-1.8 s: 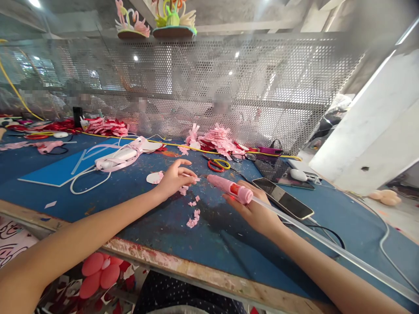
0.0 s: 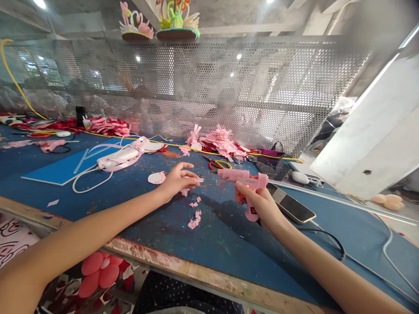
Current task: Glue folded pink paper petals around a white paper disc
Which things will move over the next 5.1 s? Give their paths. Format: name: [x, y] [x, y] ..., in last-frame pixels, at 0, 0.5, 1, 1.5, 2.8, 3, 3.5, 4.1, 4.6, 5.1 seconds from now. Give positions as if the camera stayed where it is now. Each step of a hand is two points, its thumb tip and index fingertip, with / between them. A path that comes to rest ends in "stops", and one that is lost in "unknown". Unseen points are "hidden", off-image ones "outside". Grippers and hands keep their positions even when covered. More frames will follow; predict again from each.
pink hot glue gun: [244, 179] [241, 180] [236, 185] [233, 188] [221, 202] stops
small pink paper petal: [201, 181] [200, 180] [201, 182] [202, 181] [211, 187] [215, 195] [215, 199] stops
left hand: [200, 178]/[193, 168] [199, 179]/[191, 169] [200, 180]/[193, 168] [200, 180]/[193, 168] [208, 185]/[201, 169] [213, 194]/[206, 175] [215, 197]/[208, 177] [216, 200]/[211, 181] [215, 201]/[212, 184] [213, 204]/[212, 184]
right hand: [235, 181]/[237, 196] [232, 184]/[234, 198] [225, 189]/[236, 205] [223, 194]/[222, 193] [237, 206]/[221, 190] [224, 202]/[219, 196] [221, 201]/[219, 205] [222, 200]/[221, 203] [223, 202]/[221, 205] [221, 204]/[219, 208]

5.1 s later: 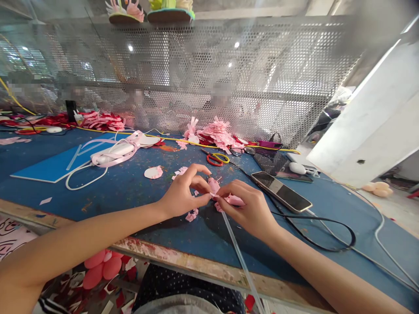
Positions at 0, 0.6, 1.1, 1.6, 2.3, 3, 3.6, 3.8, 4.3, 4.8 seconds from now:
small pink paper petal: [213, 194] [213, 193] [212, 194] [211, 196] [215, 202] [196, 172] [195, 171] [195, 173] hidden hidden
left hand: [211, 197]/[209, 176] [214, 195]/[208, 175] [212, 195]/[211, 178] [210, 199]/[213, 183] [211, 203]/[218, 190] [198, 175]/[196, 166] [195, 170]/[195, 168] [199, 170]/[195, 180] [200, 184]/[200, 169] [201, 180]/[202, 180]
right hand: [219, 196]/[217, 200] [220, 195]/[217, 197] [218, 195]/[217, 200] [216, 195]/[216, 201] [218, 196]/[223, 202] [227, 184]/[232, 187] [229, 187]/[231, 189] stops

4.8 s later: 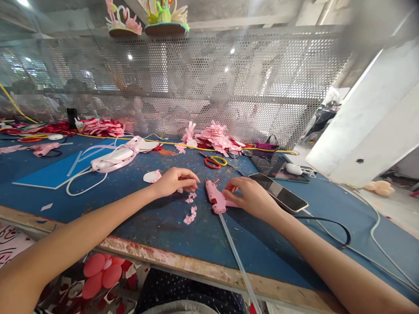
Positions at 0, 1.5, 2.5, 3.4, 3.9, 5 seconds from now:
pink hot glue gun: [217, 198] [217, 198] [220, 190] [225, 182] [225, 185] [219, 192]
small pink paper petal: hidden [182, 181] [177, 164] [185, 169] [189, 171] [191, 176]
left hand: [198, 182]/[198, 183] [184, 183]/[184, 183] [179, 164]/[178, 163] [188, 168]/[185, 166] [190, 172]/[189, 168] [192, 175]/[184, 164]
right hand: [225, 190]/[226, 193] [229, 189]/[228, 192] [223, 198]/[224, 191] [227, 189]/[225, 192] [220, 190]/[228, 197] [215, 195]/[226, 202]

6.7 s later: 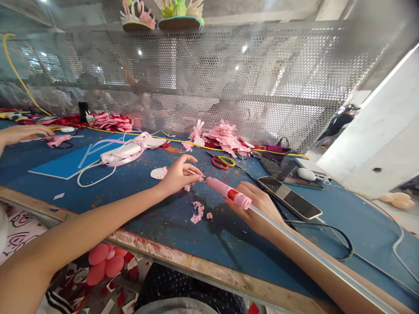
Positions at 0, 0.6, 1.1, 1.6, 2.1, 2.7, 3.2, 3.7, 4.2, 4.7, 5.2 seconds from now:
small pink paper petal: [201, 178] [201, 178] [208, 181] [217, 199] [220, 198] [223, 197] [223, 196] [223, 196] [222, 201] [222, 207] [220, 206]
left hand: [202, 176]/[196, 163] [201, 176]/[195, 163] [208, 180]/[201, 165] [220, 199]/[213, 178] [220, 200]/[217, 187] [221, 200]/[220, 198] [220, 199]/[221, 199] [222, 199]/[218, 191] [218, 202]/[216, 185] [218, 207]/[219, 202] [216, 210]/[214, 213]
right hand: [226, 197]/[237, 205] [225, 197]/[235, 204] [237, 195]/[229, 183] [228, 202]/[219, 203] [228, 199]/[224, 203] [229, 198]/[225, 204] [229, 199]/[226, 201] [226, 199]/[243, 194] [230, 203]/[236, 200] [229, 206]/[231, 215] [225, 207]/[226, 215]

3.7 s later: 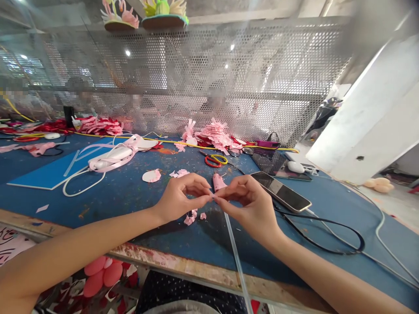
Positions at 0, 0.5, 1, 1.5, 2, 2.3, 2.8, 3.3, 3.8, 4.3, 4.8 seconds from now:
small pink paper petal: [213, 195] [213, 201] [213, 206] [211, 206] [209, 206] [209, 206] hidden hidden hidden hidden hidden
left hand: [212, 199]/[208, 191] [209, 202]/[206, 185] [209, 207]/[209, 202] [208, 209]/[206, 213] [205, 208]/[203, 214] [205, 207]/[204, 207] [209, 210]/[213, 209] [203, 191]/[203, 191] [204, 194]/[205, 194] [205, 189]/[197, 203] [199, 181]/[220, 187]
right hand: [216, 199]/[232, 192] [221, 202]/[225, 199] [220, 205]/[222, 214] [216, 206]/[218, 214] [214, 208]/[216, 215] [215, 203]/[218, 211] [210, 202]/[221, 204] [216, 196]/[226, 200] [223, 190]/[232, 197] [224, 190]/[231, 199] [221, 193]/[227, 199]

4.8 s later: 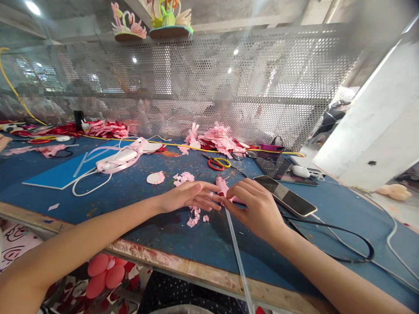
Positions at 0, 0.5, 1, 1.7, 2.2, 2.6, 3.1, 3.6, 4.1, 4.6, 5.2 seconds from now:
left hand: [202, 184]/[222, 190] [202, 178]/[205, 181] [194, 174]/[212, 184] [205, 181]/[208, 191] [187, 159]/[188, 166] [198, 174]/[216, 186] [210, 198]/[213, 188] [206, 209]/[213, 204] [208, 194]/[207, 212] [200, 184]/[215, 174] [209, 199]/[209, 194]
right hand: [223, 196]/[230, 202] [224, 196]/[227, 199] [214, 223]/[210, 206] [209, 243]/[197, 207] [216, 222]/[203, 206] [216, 223]/[201, 198] [219, 220]/[204, 194] [226, 215]/[212, 181] [236, 203]/[228, 168] [223, 218]/[205, 188] [262, 186]/[259, 152]

